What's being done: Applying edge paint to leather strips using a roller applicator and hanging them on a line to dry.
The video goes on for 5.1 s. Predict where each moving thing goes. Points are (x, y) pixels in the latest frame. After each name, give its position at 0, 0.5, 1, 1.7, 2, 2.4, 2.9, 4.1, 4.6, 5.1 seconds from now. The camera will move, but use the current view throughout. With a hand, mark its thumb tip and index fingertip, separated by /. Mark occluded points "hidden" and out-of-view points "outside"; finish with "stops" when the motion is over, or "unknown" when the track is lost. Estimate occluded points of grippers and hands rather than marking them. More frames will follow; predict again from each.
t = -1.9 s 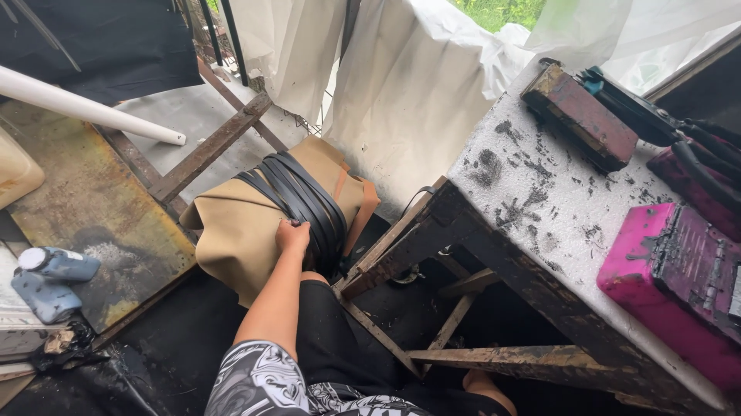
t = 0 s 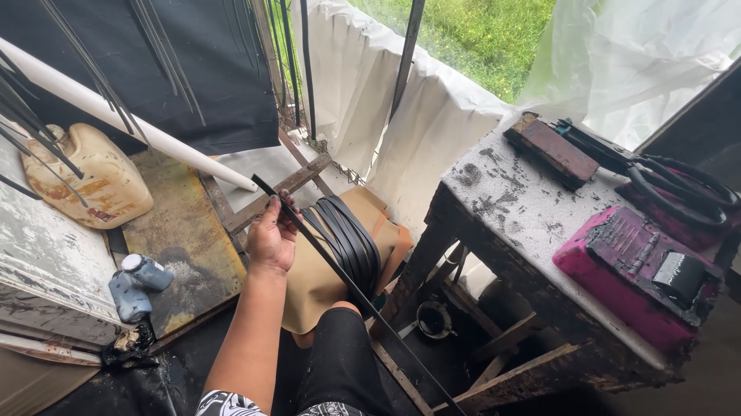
black leather strip: (353, 289) (320, 317) outside (635, 410) (637, 402) (630, 394) (631, 389) (551, 168) (547, 176) (556, 191)
left hand: (277, 199)/(284, 194) (228, 211)/(232, 226) (362, 324)/(371, 314) (542, 366)/(548, 356) (531, 357)/(536, 348) (514, 349)/(520, 338) (504, 345)/(509, 328) (485, 119)/(497, 111) (480, 130)/(489, 122) (484, 146)/(489, 139)

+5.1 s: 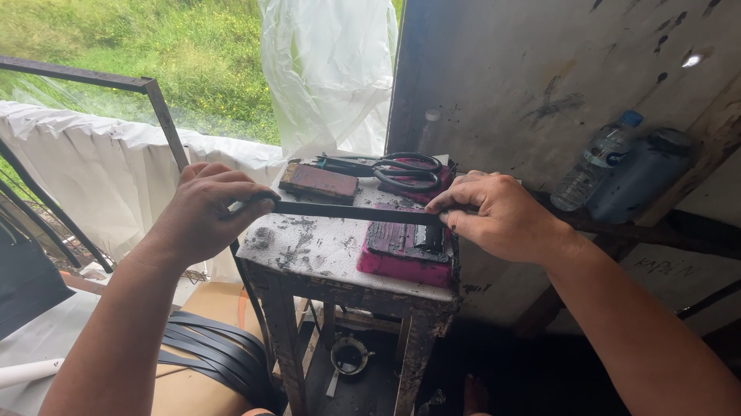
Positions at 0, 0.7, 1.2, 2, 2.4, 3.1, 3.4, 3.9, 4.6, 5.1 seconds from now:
black leather strip: (342, 211) (332, 210) (364, 217) (468, 229) (497, 235) (358, 206) (326, 206) (360, 216) (481, 235) (503, 242)
left hand: (272, 204)/(274, 195) (261, 203)/(262, 191) (302, 205)/(304, 203) (399, 218)/(395, 223) (425, 226)/(423, 225) (285, 188)/(289, 190) (255, 192)/(257, 186) (298, 202)/(297, 205) (410, 225)/(401, 227) (434, 228)/(429, 225)
right hand: (446, 214)/(430, 210) (429, 222)/(416, 219) (472, 233)/(458, 225) (573, 251)/(559, 239) (605, 256)/(590, 243) (462, 227)/(450, 218) (429, 222)/(415, 216) (465, 230)/(454, 223) (585, 255)/(573, 244) (614, 262)/(598, 252)

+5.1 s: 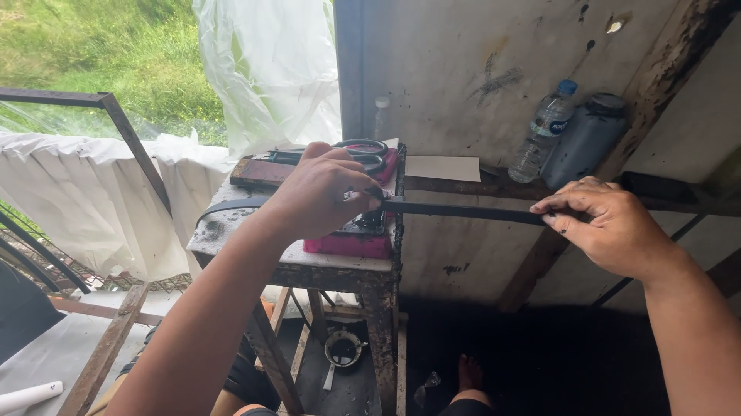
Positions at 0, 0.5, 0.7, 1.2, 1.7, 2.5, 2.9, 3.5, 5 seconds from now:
black leather strip: (446, 210) (407, 224) (402, 225) (395, 226) (398, 225) (395, 213) (322, 191) (291, 195) (449, 213)
left hand: (377, 203)/(375, 201) (333, 219)/(331, 222) (329, 225)/(327, 228) (323, 227)/(323, 235) (324, 227)/(326, 234) (321, 213)/(321, 218) (253, 181)/(256, 184) (226, 190)/(229, 187) (385, 201)/(382, 199)
right hand: (549, 218)/(535, 211) (515, 230)/(500, 222) (507, 226)/(493, 220) (498, 222)/(486, 217) (499, 221)/(486, 214) (499, 213)/(487, 206) (427, 200)/(417, 196) (386, 198)/(375, 194) (548, 215)/(520, 216)

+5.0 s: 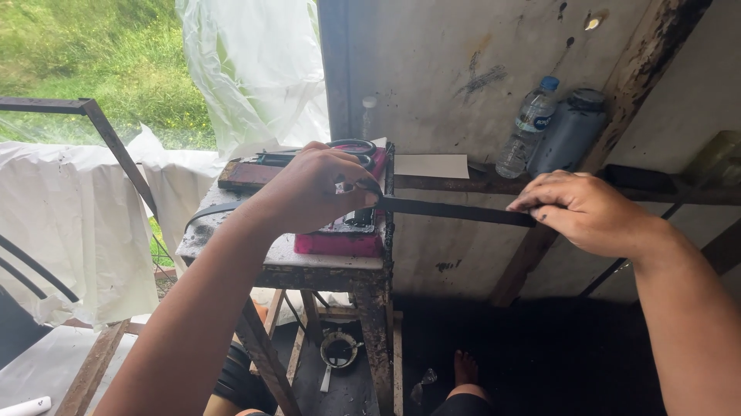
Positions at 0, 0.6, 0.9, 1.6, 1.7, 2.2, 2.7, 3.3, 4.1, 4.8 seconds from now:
black leather strip: (440, 210) (389, 204) (330, 194) (312, 201) (321, 201) (399, 203) (430, 202) (397, 205) (419, 210) (319, 197)
left hand: (376, 200)/(373, 198) (362, 205)/(363, 194) (263, 196)/(266, 185) (246, 199)/(249, 195) (255, 200)/(257, 198) (332, 199)/(330, 205) (360, 196)/(359, 196) (323, 188)/(325, 196) (392, 203)/(396, 198) (247, 197)/(251, 185)
right hand: (535, 209)/(509, 211) (419, 199)/(405, 197) (414, 193)/(402, 192) (408, 196)/(394, 198) (420, 197)/(404, 197) (500, 206)/(476, 200) (528, 209)/(509, 199) (499, 213)/(476, 208) (475, 206)/(448, 211) (413, 203)/(394, 197)

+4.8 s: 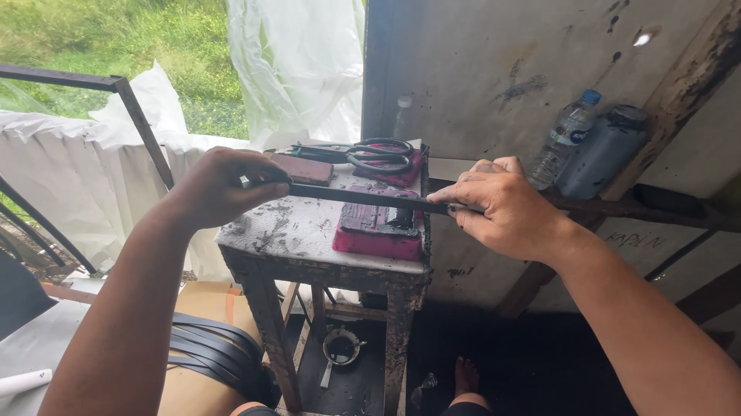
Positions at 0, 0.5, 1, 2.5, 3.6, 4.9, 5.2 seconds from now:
black leather strip: (359, 198) (343, 198) (398, 206) (470, 217) (375, 199) (463, 214) (482, 214)
left hand: (286, 192)/(291, 180) (275, 188)/(275, 182) (333, 200)/(327, 203) (424, 203)/(420, 196) (293, 191)/(297, 183) (384, 204)/(380, 208) (402, 204)/(388, 207)
right hand: (455, 211)/(435, 204) (441, 208)/(419, 205) (496, 217)/(473, 209) (541, 219)/(510, 222) (466, 206)/(454, 201) (554, 229)/(537, 217) (569, 230)/(555, 219)

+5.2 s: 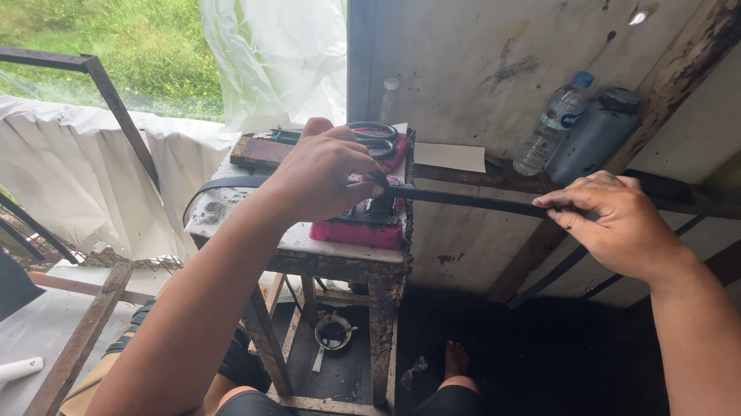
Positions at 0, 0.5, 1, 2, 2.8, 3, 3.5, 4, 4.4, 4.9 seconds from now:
black leather strip: (465, 200) (465, 203) (477, 203) (367, 183) (426, 196) (452, 198) (491, 201) (479, 205) (430, 191) (378, 182)
left hand: (382, 190)/(368, 193) (389, 182)/(386, 182) (418, 185)/(417, 177) (269, 174)/(273, 165) (330, 185)/(324, 195) (356, 187)/(350, 195) (389, 188)/(380, 190) (378, 170)/(376, 179) (322, 166)/(324, 166) (267, 160)/(272, 166)
right hand: (554, 216)/(539, 204) (553, 221)/(531, 219) (525, 205)/(494, 207) (459, 194)/(445, 186) (510, 204)/(491, 196) (538, 210)/(519, 200) (567, 212)/(550, 202) (546, 217)/(527, 211) (508, 207)/(496, 197) (461, 193)/(446, 186)

